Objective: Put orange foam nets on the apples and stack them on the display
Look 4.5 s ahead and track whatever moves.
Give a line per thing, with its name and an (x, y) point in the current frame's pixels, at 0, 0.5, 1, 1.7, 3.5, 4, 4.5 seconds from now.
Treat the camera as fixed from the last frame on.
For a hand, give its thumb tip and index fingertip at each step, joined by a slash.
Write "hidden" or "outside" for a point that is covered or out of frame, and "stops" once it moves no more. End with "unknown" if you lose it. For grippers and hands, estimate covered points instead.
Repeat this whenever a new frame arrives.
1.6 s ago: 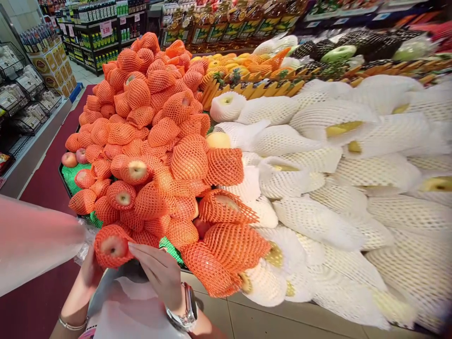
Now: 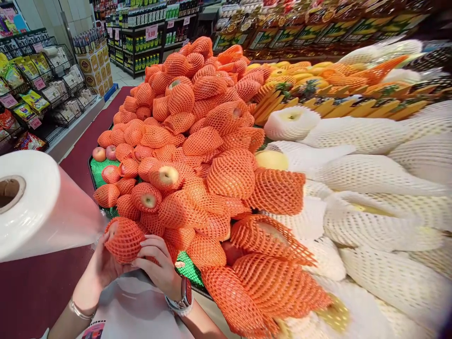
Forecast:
red apple: (124, 239) (124, 241) (119, 228) (119, 220) (132, 228) stops
orange foam net: (125, 240) (125, 242) (120, 229) (119, 221) (134, 228) stops
left hand: (112, 231)/(130, 234) (110, 231)/(130, 235) (113, 229)/(117, 226) (109, 223)/(115, 218) (125, 316)/(128, 310) outside outside
right hand: (138, 260)/(129, 262) (146, 261)/(135, 262) (146, 251)/(138, 234) (125, 247)/(125, 221) outside unknown

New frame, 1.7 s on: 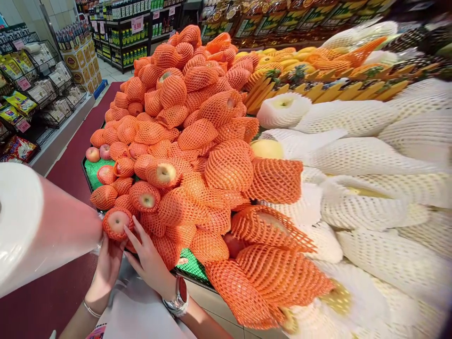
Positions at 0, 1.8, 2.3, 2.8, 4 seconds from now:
red apple: (118, 223) (132, 230) (132, 230) (132, 230) hidden
orange foam net: (118, 224) (134, 230) (134, 230) (134, 230) hidden
orange foam net: hidden hidden hidden outside (58, 221)
left hand: (108, 228)/(114, 222) (132, 323)/(134, 316) outside outside (53, 214)/(49, 215)
right hand: (126, 251)/(124, 225) outside unknown

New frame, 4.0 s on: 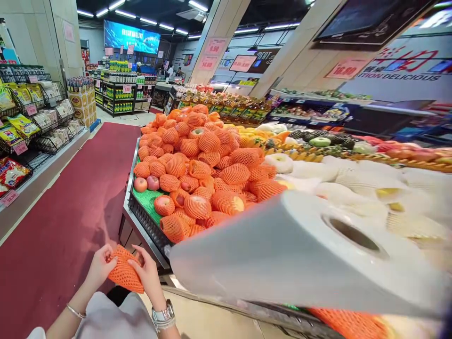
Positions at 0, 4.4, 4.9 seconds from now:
red apple: (153, 183) (150, 180) (144, 188)
orange foam net: (126, 268) hidden (150, 194)
left hand: (118, 258)/(110, 259) (146, 176)/(144, 173) (140, 185)/(150, 182)

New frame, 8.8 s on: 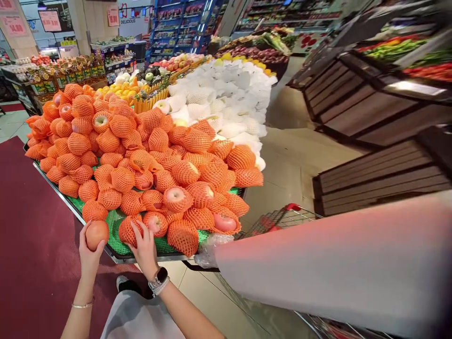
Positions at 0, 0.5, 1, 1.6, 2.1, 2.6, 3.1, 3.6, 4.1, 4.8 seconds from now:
red apple: (97, 234) (107, 274) outside (391, 333) outside outside outside (440, 321) (356, 286) (386, 309)
orange foam net: hidden hidden hidden (360, 291) (360, 291) (362, 270) (365, 231) (356, 261) (313, 239) (328, 244)
left hand: (102, 236)/(91, 224) (96, 282)/(106, 263) outside (379, 309)/outside (386, 334)/(403, 338) outside outside/(385, 276) outside/(361, 264) (383, 296)/(314, 256) (436, 337)/(361, 275)
right hand: (128, 239)/(130, 221) (152, 286)/(146, 263) outside outside unknown

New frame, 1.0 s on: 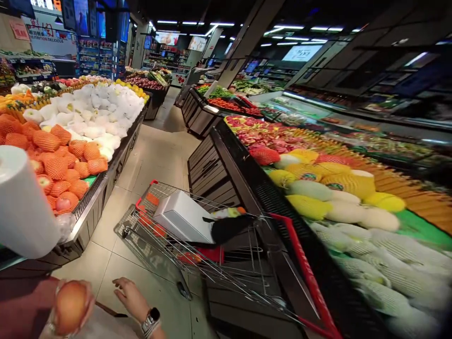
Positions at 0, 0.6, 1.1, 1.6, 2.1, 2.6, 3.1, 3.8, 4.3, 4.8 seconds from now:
red apple: (71, 304) (144, 234) (144, 246) (152, 252) (126, 214) (104, 213) (94, 211) (114, 219) (119, 225) (122, 229)
orange foam net: hidden (162, 221) (162, 221) (145, 207) (115, 182) (95, 198) (84, 193) (105, 194) (110, 198) (115, 203)
left hand: (82, 277)/(94, 304) (143, 224)/(154, 234) (135, 235)/(144, 235) (141, 247)/(147, 241) (119, 213)/(111, 202) (105, 210)/(94, 199) (100, 212)/(80, 202) (123, 224)/(110, 206) (128, 231)/(118, 209) (129, 233)/(114, 208)
right hand: (114, 290)/(109, 284) (183, 234)/(176, 234) unknown

